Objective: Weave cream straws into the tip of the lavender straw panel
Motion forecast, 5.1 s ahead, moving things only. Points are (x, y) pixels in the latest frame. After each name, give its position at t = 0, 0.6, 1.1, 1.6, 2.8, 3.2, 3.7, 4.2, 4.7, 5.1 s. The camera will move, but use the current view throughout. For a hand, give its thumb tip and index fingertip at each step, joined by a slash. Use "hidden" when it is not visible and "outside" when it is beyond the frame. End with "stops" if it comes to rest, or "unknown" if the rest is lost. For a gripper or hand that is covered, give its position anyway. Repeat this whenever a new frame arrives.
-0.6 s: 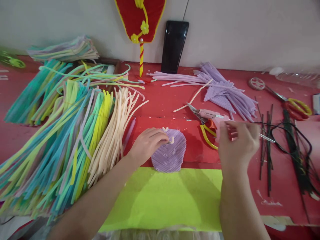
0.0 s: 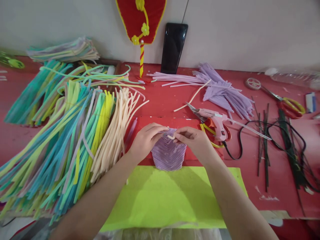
short bent cream pipe cleaner piece: (171, 137) (168, 134) (166, 129) stops
left hand: (164, 132)/(169, 131) (164, 133)/(165, 134) (163, 128)/(163, 127) (162, 128)/(162, 128) (171, 149)/(166, 132) (171, 148)/(164, 132) (171, 148)/(165, 131) (159, 133)/(159, 136) (161, 143)/(163, 132) (161, 143)/(164, 132)
right hand: (174, 134)/(175, 135) (171, 133)/(172, 133) (171, 126)/(171, 127) (171, 126)/(170, 128) (170, 126)/(170, 128) (170, 126)/(170, 128) (178, 131)/(172, 127) (178, 137)/(172, 132) (175, 139)/(168, 131) (174, 139)/(168, 132)

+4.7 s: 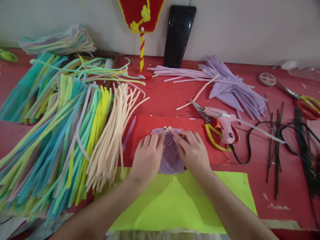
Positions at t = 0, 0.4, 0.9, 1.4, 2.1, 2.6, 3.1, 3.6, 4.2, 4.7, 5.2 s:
left hand: (161, 145)/(163, 133) (161, 144)/(164, 132) (162, 144)/(163, 132) (162, 144)/(163, 132) (162, 144)/(163, 132) (160, 141)/(160, 128) (153, 135)/(153, 138) (160, 140)/(164, 134) (158, 139)/(163, 137) (158, 139)/(163, 138) (162, 140)/(166, 132)

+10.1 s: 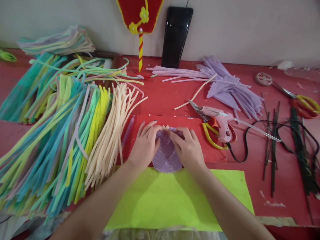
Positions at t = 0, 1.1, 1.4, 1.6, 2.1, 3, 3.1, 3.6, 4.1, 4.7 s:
left hand: (157, 137)/(163, 130) (157, 137)/(166, 130) (157, 137)/(166, 131) (157, 137)/(165, 132) (157, 138)/(166, 132) (157, 138)/(167, 132) (157, 138)/(167, 132) (157, 137)/(167, 132) (163, 144)/(168, 132) (162, 145)/(166, 132)

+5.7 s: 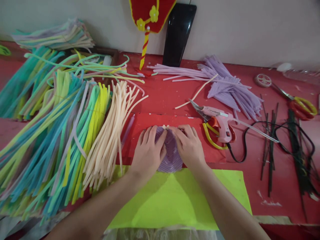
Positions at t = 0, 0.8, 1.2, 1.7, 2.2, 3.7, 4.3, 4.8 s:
left hand: (162, 144)/(166, 132) (161, 144)/(166, 131) (161, 144)/(163, 130) (161, 144)/(163, 130) (161, 143)/(163, 130) (162, 144)/(164, 132) (157, 135)/(158, 137) (147, 128)/(147, 127)
right hand: (176, 134)/(168, 128) (175, 134)/(169, 128) (176, 134)/(169, 129) (175, 134)/(168, 129) (176, 137)/(168, 131) (176, 134)/(169, 128) (182, 132)/(177, 129) (244, 122)/(237, 125)

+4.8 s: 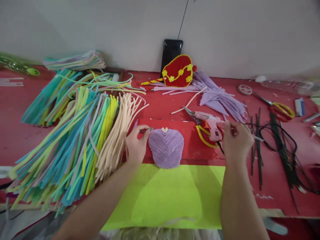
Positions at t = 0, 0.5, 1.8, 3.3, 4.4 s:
pink hot glue gun: (211, 123) (213, 122) (224, 125) stops
long cream pipe cleaner: (190, 101) (190, 101) (188, 105) (193, 115) (168, 121)
left hand: (149, 129)/(149, 129) (150, 128)/(150, 126) (159, 136)/(160, 137) (159, 135)/(159, 136) (157, 135)/(169, 142)
right hand: (227, 123)/(224, 126) (211, 127)/(213, 131) (187, 115)/(184, 113) (176, 132)/(173, 125) (171, 140)/(170, 144)

